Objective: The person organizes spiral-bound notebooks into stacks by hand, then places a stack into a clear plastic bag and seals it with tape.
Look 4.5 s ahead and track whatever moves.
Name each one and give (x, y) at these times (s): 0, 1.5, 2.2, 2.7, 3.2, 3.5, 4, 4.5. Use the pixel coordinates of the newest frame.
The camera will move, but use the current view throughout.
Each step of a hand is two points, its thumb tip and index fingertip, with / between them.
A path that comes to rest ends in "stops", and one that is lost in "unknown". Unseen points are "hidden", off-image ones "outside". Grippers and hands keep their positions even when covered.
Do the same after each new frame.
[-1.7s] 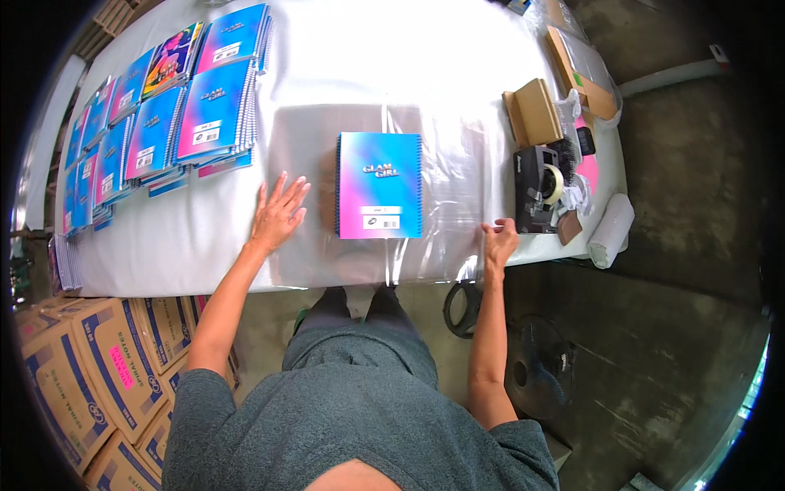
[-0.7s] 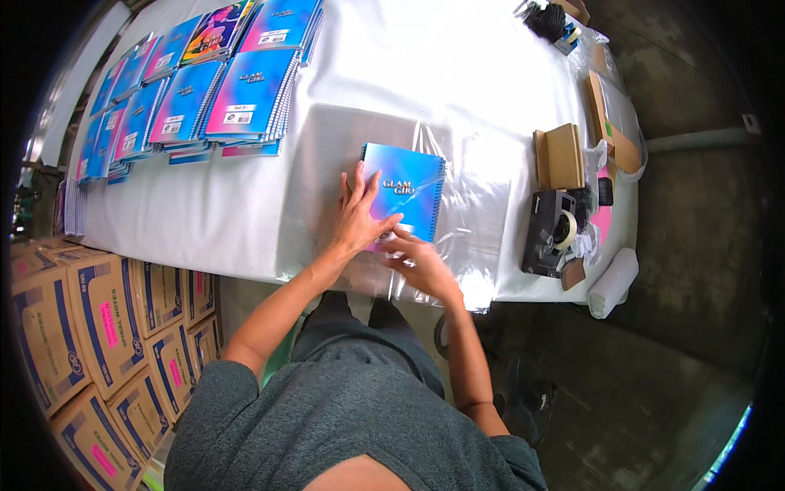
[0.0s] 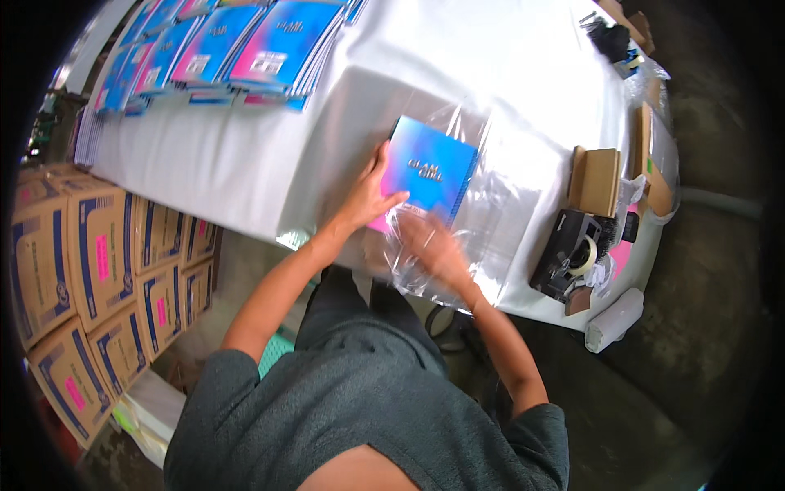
clear plastic wrapping sheet: (411, 196) (406, 184) (410, 174) (422, 190) (419, 186) (418, 189) stops
left hand: (407, 196)/(386, 143) (318, 198)/(311, 172) (338, 217)/(305, 178) (367, 269)/(393, 242) (356, 148)/(344, 117) (402, 175)/(459, 170) (418, 170)/(427, 176) (423, 176)/(438, 183)
right hand: (414, 250)/(402, 229) (428, 218)/(421, 197) (421, 217)/(419, 202) (383, 198)/(395, 199) (391, 189)/(392, 199) (398, 194)/(396, 199) (407, 221)/(409, 209) (410, 229)/(407, 212)

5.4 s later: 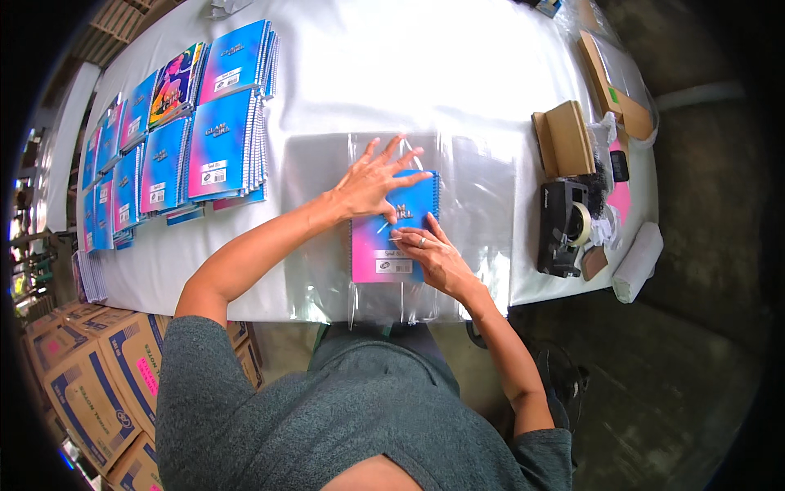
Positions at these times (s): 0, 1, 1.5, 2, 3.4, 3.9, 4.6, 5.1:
stack of spiral notebooks: (395, 227) (388, 223) (396, 226) (397, 220) (382, 231) (376, 236) (374, 234) (377, 241)
clear plastic wrapping sheet: (395, 228) (389, 228) (395, 230) (398, 224) (383, 236) (377, 239) stops
left hand: (388, 220)/(432, 174) (377, 217)/(421, 153) (391, 213)/(427, 150) (367, 199)/(344, 181) (334, 260)/(323, 233) (358, 258)/(361, 234) (360, 224)/(354, 172) (351, 237)/(372, 211)
right hand: (419, 256)/(397, 248) (570, 294)/(576, 293) (401, 227)/(414, 214) (410, 224)/(430, 192) (421, 259)/(431, 230) (418, 258)/(416, 240) (402, 224)/(419, 180) (406, 234)/(389, 217)

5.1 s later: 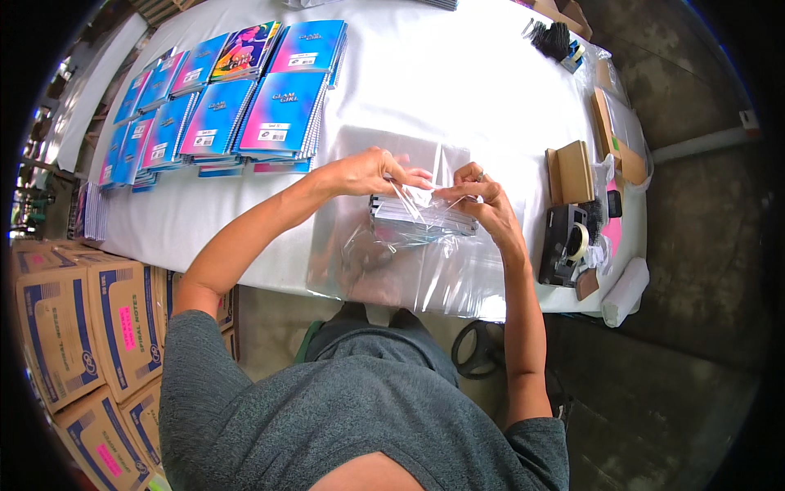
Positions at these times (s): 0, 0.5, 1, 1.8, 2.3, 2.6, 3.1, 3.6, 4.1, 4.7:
stack of spiral notebooks: (423, 214) (431, 210) (413, 202) (432, 208) (424, 206) (444, 205) (402, 207) (375, 216) (376, 212) (361, 213)
clear plastic wrapping sheet: (423, 206) (429, 216) (415, 213) (430, 215) (423, 212) (443, 208) (402, 210) (375, 216) (376, 212) (361, 213)
left hand: (402, 206)/(421, 190) (385, 222)/(424, 200) (370, 214)/(408, 197) (405, 223)/(422, 192) (368, 112)/(374, 99) (298, 183)/(292, 157) (373, 240)/(370, 169) (284, 203)/(323, 133) (359, 236)/(349, 161) (323, 234)/(306, 175)
right hand: (449, 211)/(440, 192) (579, 269)/(584, 269) (574, 281)/(568, 284) (421, 224)/(418, 235) (345, 265)/(347, 236) (404, 223)/(402, 199) (421, 238)/(433, 200) (451, 169)/(445, 160) (425, 172)/(408, 153) (379, 233)/(379, 195)

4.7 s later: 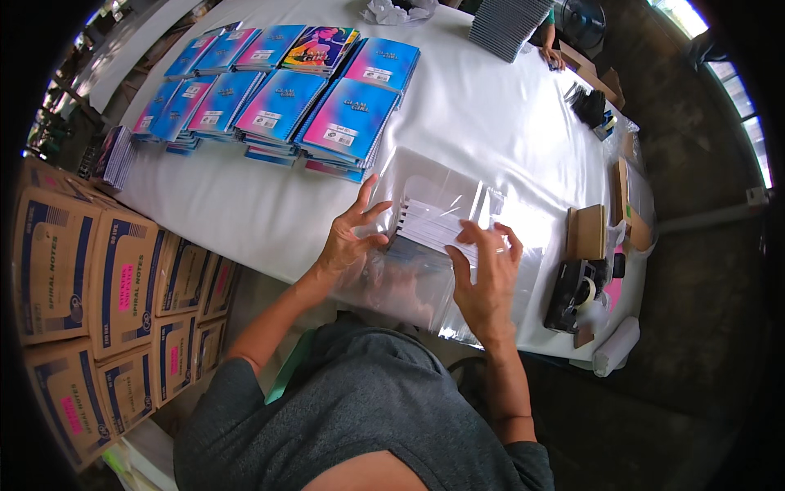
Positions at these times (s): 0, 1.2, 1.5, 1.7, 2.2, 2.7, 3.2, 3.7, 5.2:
stack of spiral notebooks: (437, 231) (445, 238) (449, 235) (447, 232) (447, 229) (448, 228) (447, 233) (440, 237) (464, 243)
clear plastic wrapping sheet: (437, 231) (445, 240) (448, 239) (447, 233) (447, 229) (448, 226) (448, 224) (442, 237) (463, 245)
left hand: (387, 242)/(378, 184) (409, 254)/(429, 220) (406, 251)/(426, 222) (414, 246)/(430, 227) (426, 234)/(443, 213) (427, 229)/(452, 199) (431, 223)/(444, 216) (404, 249)/(450, 225) (416, 251)/(447, 203)
right hand: (450, 252)/(464, 219) (455, 279)/(474, 242) (459, 276)/(474, 249) (457, 264)/(464, 250) (461, 247)/(467, 237) (460, 235)/(475, 224) (462, 238)/(462, 222) (464, 256)/(456, 227) (558, 301)/(556, 302)

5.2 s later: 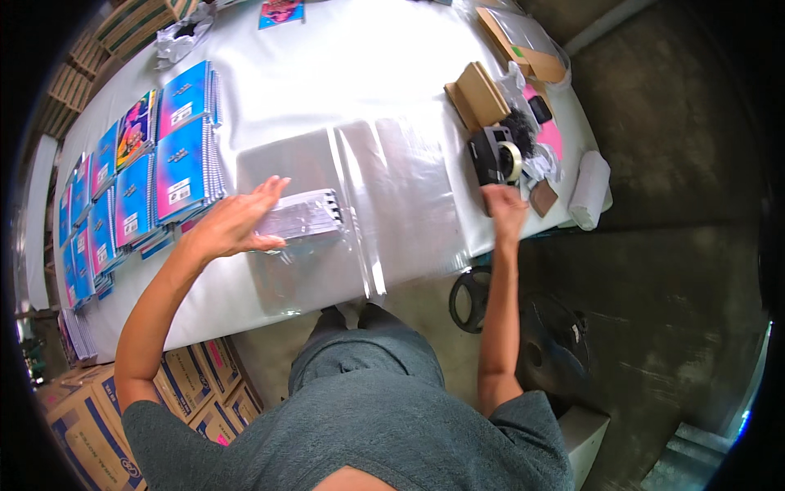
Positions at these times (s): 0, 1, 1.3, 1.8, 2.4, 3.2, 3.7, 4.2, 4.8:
stack of spiral notebooks: (298, 216) (305, 214) (309, 213) (323, 285) (84, 303) (59, 333) stops
clear plastic wrapping sheet: (298, 218) (307, 219) (309, 216) (323, 285) (84, 303) (59, 333) stops
blue and pink spiral notebook: (70, 273) (70, 273) (70, 273) (70, 273) (70, 273) (73, 260) (83, 311) (140, 319) (140, 319)
blue and pink spiral notebook: (82, 258) (82, 258) (82, 258) (82, 258) (82, 258) (82, 258) (82, 258) (95, 248) (124, 314)
left hand: (280, 247)/(283, 181) (293, 239)/(294, 168) (295, 243)/(296, 174) (280, 297)/(309, 290) (160, 373)/(156, 363) (135, 365)/(124, 351) (73, 349)/(60, 347) (94, 251)/(77, 243) (125, 329)/(111, 322)
right hand: (484, 189)/(484, 190) (309, 260)/(313, 267) (310, 238)/(317, 251) (353, 272)/(351, 267) (91, 288)/(91, 275) (82, 290)/(73, 281) (95, 326)/(84, 327) (123, 230)/(125, 218) (108, 222)/(106, 206)

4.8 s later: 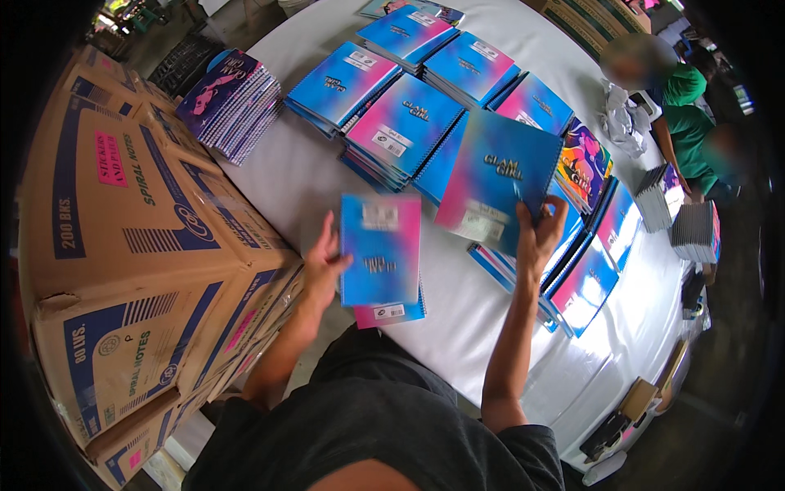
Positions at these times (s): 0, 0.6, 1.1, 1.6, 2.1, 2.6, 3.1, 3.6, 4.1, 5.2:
blue and pink spiral notebook: (380, 249) (386, 313) hidden hidden hidden hidden hidden hidden hidden hidden
blue and pink spiral notebook: (498, 179) (405, 267) (406, 264) (406, 264) hidden hidden hidden hidden hidden hidden
blue and pink spiral notebook: (558, 233) (547, 235) (535, 300) (498, 303) (397, 271) (360, 272) hidden hidden hidden hidden
blue and pink spiral notebook: (584, 286) (584, 286) (584, 286) (584, 286) (593, 291) (409, 268) (423, 279) (423, 279) hidden hidden
multicolored Glam Girl spiral notebook: (585, 164) (585, 164) (585, 164) (585, 164) (585, 164) (585, 164) (596, 165) (495, 230) (388, 272) (368, 269)
blue and pink spiral notebook: (621, 223) (621, 223) (621, 223) (621, 223) (621, 223) (621, 223) (621, 223) (622, 224) (464, 263) (416, 279)
blue and pink spiral notebook: (471, 65) (471, 65) (471, 65) (471, 65) (471, 65) (471, 65) (471, 65) (471, 65) (471, 65) (495, 77)
left hand: (355, 254)/(332, 210) (427, 265)/(431, 235) (483, 277)/(491, 282) (482, 289)/(494, 265) (358, 302)/(350, 278) (373, 274)/(368, 239) (572, 161)/(557, 132) (469, 226)/(491, 224) (357, 265)/(387, 264) (480, 75)/(481, 45)
right hand: (516, 204)/(538, 199) (530, 281)/(530, 263) (581, 328)/(575, 327) (549, 305)/(551, 296) (596, 306)/(605, 307) (557, 225)/(571, 223) (609, 200)/(610, 201) (624, 238)/(640, 248) (493, 288)/(501, 282) (539, 135)/(565, 140)

